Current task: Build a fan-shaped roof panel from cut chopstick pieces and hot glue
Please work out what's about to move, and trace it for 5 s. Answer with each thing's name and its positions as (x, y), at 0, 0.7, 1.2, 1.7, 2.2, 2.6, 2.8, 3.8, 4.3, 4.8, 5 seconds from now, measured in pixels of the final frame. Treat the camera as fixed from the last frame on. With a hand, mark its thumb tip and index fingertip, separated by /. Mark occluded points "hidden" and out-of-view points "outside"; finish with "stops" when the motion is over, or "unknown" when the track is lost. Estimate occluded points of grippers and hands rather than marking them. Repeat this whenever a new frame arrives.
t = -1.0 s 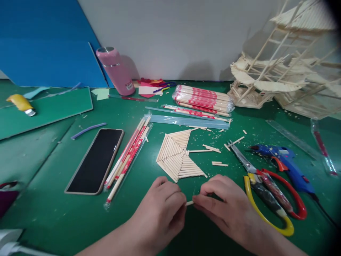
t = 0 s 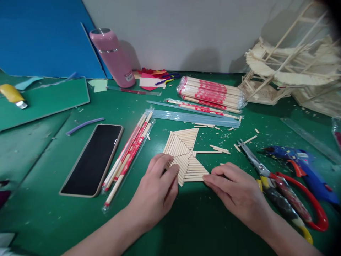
left hand: (175, 177)/(182, 170) (175, 177)/(183, 171) (176, 177)/(183, 170) (184, 183)/(181, 170) (182, 180)/(185, 178) (182, 179)/(185, 178) (182, 178)/(185, 178) (182, 180)/(185, 180) stops
right hand: (212, 182)/(204, 183) (210, 182)/(203, 184) (208, 184)/(202, 184) (215, 185)/(208, 176) (221, 184)/(215, 182) (220, 184)/(213, 182) (220, 185)/(213, 182) (219, 185)/(215, 184) stops

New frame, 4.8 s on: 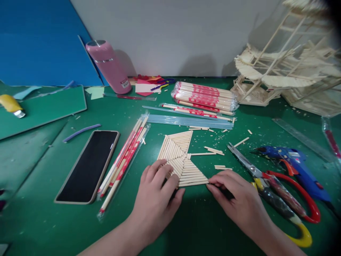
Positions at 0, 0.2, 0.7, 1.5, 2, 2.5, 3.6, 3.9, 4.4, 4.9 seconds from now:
cut chopstick piece with glue: (193, 183) (193, 183) (195, 183) (194, 183) (192, 183) (192, 183) (192, 183) (188, 187) (189, 191) (189, 191)
left hand: (179, 186)/(179, 182) (179, 185)/(181, 181) (178, 184)/(184, 184) (179, 184)/(184, 184) (179, 183)/(184, 181) (179, 184)/(183, 182) (170, 188)/(179, 182) (170, 188)/(179, 181) (171, 188)/(179, 181) (173, 192)/(179, 183)
right hand: (212, 185)/(209, 185) (212, 185)/(209, 184) (212, 184)/(206, 181) (212, 184)/(205, 181) (219, 184)/(211, 175) (227, 176)/(230, 190) (256, 165)/(251, 167) (205, 183)/(199, 182) unknown

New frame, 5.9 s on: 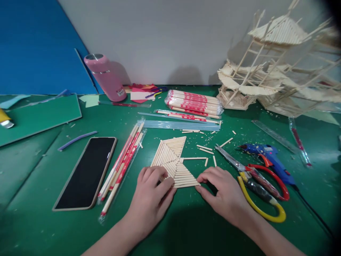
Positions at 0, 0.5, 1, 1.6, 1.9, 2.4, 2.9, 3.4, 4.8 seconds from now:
medium cut chopstick piece: (226, 143) (226, 143) (226, 143) (226, 143) (226, 143) (222, 130) (188, 187) (184, 190) (187, 188)
left hand: (172, 186)/(176, 185) (171, 185)/(175, 185) (176, 184)/(182, 172) (176, 186)/(180, 169) (172, 184)/(177, 170) (167, 180)/(170, 168) (161, 179)/(167, 170) (174, 194)/(177, 192) (175, 191)/(176, 194)
right hand: (198, 186)/(199, 185) (198, 187)/(199, 183) (190, 171)/(191, 177) (273, 150)/(267, 154) (243, 141)/(237, 136) (221, 133)/(220, 130) (198, 192)/(190, 182) (192, 193)/(179, 180) (203, 188)/(198, 187)

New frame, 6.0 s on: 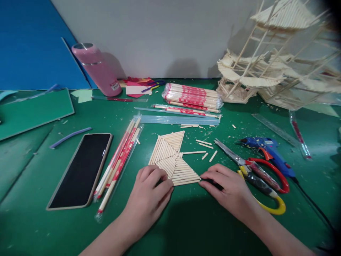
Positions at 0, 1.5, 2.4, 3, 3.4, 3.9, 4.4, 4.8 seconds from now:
medium cut chopstick piece: (186, 183) (204, 144) (195, 135) stops
red and clear chopstick packet: hidden hidden (124, 141) (159, 167) (172, 188) (175, 188) (148, 176) (123, 157)
full-length wooden chopstick: hidden hidden hidden (162, 163) (184, 171) (187, 177) (251, 135) (222, 189)
left hand: (169, 186)/(175, 187) (130, 160)/(133, 160) (126, 146)/(128, 147) (164, 169)/(165, 182) (174, 196)/(177, 206) (181, 191)/(179, 199) (141, 181)/(142, 196) (126, 156)/(125, 156)
right hand: (204, 182)/(199, 179) (213, 150)/(216, 155) (207, 159)/(206, 155) (165, 152)/(158, 163) (176, 179)/(164, 187) (214, 156)/(194, 151) (305, 119)/(296, 124) (263, 146)/(248, 151)

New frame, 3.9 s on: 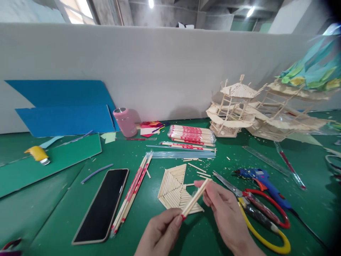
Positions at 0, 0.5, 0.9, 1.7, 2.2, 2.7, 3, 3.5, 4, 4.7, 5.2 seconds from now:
red and clear chopstick packet: (183, 216) (160, 206) (139, 190) (137, 195) stops
full-length wooden chopstick: (191, 204) (235, 169) (223, 219) (186, 250) (216, 223) (212, 218) (212, 218) (210, 216) (209, 216) (209, 215) (208, 213)
left hand: (187, 215)/(187, 227) (158, 208)/(157, 225) (143, 188)/(141, 189) unknown
right hand: (207, 186)/(195, 182) (263, 157)/(259, 161) (245, 177)/(237, 181) outside/(199, 242) (234, 224)/(222, 218) (227, 220)/(218, 215) (226, 221)/(218, 214) (226, 220)/(216, 214) (225, 220)/(216, 214) (225, 220)/(215, 214) (222, 216)/(215, 212)

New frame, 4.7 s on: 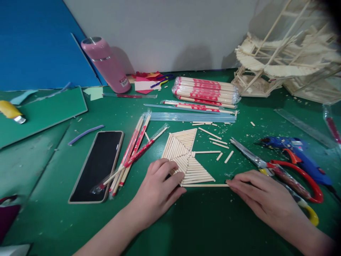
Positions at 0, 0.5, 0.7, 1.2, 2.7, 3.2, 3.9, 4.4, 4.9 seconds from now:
right hand: (238, 190)/(227, 183) (236, 186)/(226, 181) (235, 183)/(225, 180) (227, 183)/(218, 182) (222, 184)/(215, 182) (223, 183)/(215, 182) (223, 182)/(215, 181) (223, 182)/(214, 179) (224, 184)/(217, 180)

